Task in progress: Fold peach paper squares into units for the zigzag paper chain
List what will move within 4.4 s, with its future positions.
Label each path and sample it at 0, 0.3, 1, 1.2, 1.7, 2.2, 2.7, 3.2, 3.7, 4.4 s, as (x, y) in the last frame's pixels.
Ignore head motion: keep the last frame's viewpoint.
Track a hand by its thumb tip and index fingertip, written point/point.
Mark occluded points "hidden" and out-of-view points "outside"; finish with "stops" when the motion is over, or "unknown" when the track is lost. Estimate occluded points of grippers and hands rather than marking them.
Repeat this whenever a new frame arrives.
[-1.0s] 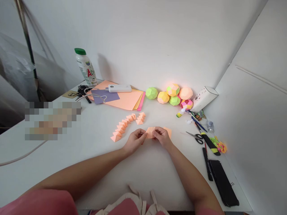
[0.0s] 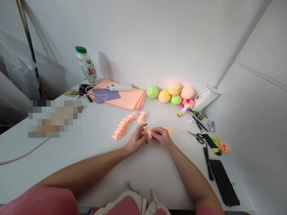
left hand: (148, 134)/(147, 125) (150, 135)/(150, 130) (149, 134)/(150, 131) (149, 134)/(150, 132) (150, 134)/(150, 131) (150, 135)/(150, 131) (149, 135)/(151, 133) (151, 135)/(153, 137) (151, 135)/(153, 137) (150, 133)/(151, 134)

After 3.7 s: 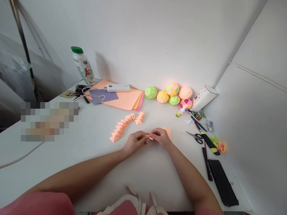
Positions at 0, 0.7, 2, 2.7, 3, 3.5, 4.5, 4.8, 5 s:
left hand: (149, 136)/(152, 138) (148, 134)/(150, 135) (148, 136)/(152, 138) (149, 136)/(151, 138) (148, 135)/(149, 141) (149, 135)/(148, 144) (149, 136)/(151, 139) stops

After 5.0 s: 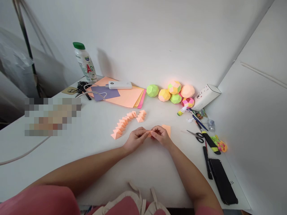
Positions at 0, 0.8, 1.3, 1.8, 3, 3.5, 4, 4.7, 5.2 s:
peach paper origami unit: (151, 134) (150, 134) (149, 135) (149, 136) (150, 135) (151, 136) (154, 127) (147, 130) (147, 130)
stack of small peach paper squares: (167, 130) (167, 130) (167, 130) (167, 130) (167, 130) (167, 130) (173, 133) (170, 132) (170, 132)
left hand: (149, 132)/(152, 135) (150, 133)/(151, 138) (149, 134)/(147, 138) (149, 135)/(147, 139) (150, 133)/(148, 137) (151, 134)/(146, 137) (147, 130)/(145, 136) (145, 127)/(145, 136) (145, 127)/(145, 136)
right hand: (152, 132)/(154, 134) (152, 133)/(152, 134) (151, 134)/(153, 136) (151, 135)/(152, 136) (151, 133)/(151, 135) (153, 133)/(154, 134) (158, 128)/(157, 129) (149, 136)/(149, 132) (149, 136)/(150, 132)

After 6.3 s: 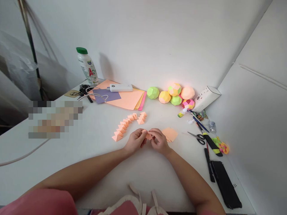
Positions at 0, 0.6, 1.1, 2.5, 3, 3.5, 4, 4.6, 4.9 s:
left hand: (148, 131)/(147, 137) (149, 131)/(148, 136) (148, 133)/(150, 135) (151, 137)/(153, 139) (151, 136)/(151, 141) (151, 135)/(147, 141) (151, 135)/(148, 141) (151, 134)/(147, 141) (149, 133)/(147, 140)
right hand: (153, 138)/(148, 133) (151, 138)/(146, 138) (151, 137)/(147, 137) (151, 135)/(153, 136) (152, 134)/(154, 137) (151, 136)/(151, 137) (150, 138)/(151, 138) (152, 138)/(152, 139) (153, 135)/(153, 136)

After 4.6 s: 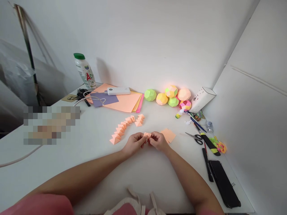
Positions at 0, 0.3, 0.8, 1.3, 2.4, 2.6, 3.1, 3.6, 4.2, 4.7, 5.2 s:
left hand: (148, 136)/(145, 143) (147, 135)/(144, 142) (147, 136)/(145, 142) (147, 134)/(145, 141) (145, 133)/(146, 140) (145, 133)/(147, 137) (147, 135)/(150, 135) stops

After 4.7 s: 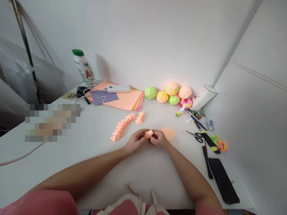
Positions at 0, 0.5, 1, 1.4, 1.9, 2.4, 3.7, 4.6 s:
left hand: (147, 137)/(149, 132) (146, 137)/(149, 132) (148, 137)/(150, 134) (149, 135)/(148, 137) (149, 136)/(145, 141) (147, 132)/(149, 132) stops
right hand: (150, 138)/(150, 139) (150, 138)/(148, 138) (152, 133)/(151, 133) (151, 134)/(153, 134) (151, 137)/(150, 136) (149, 136)/(148, 136) (148, 135)/(150, 138) (148, 137)/(149, 138)

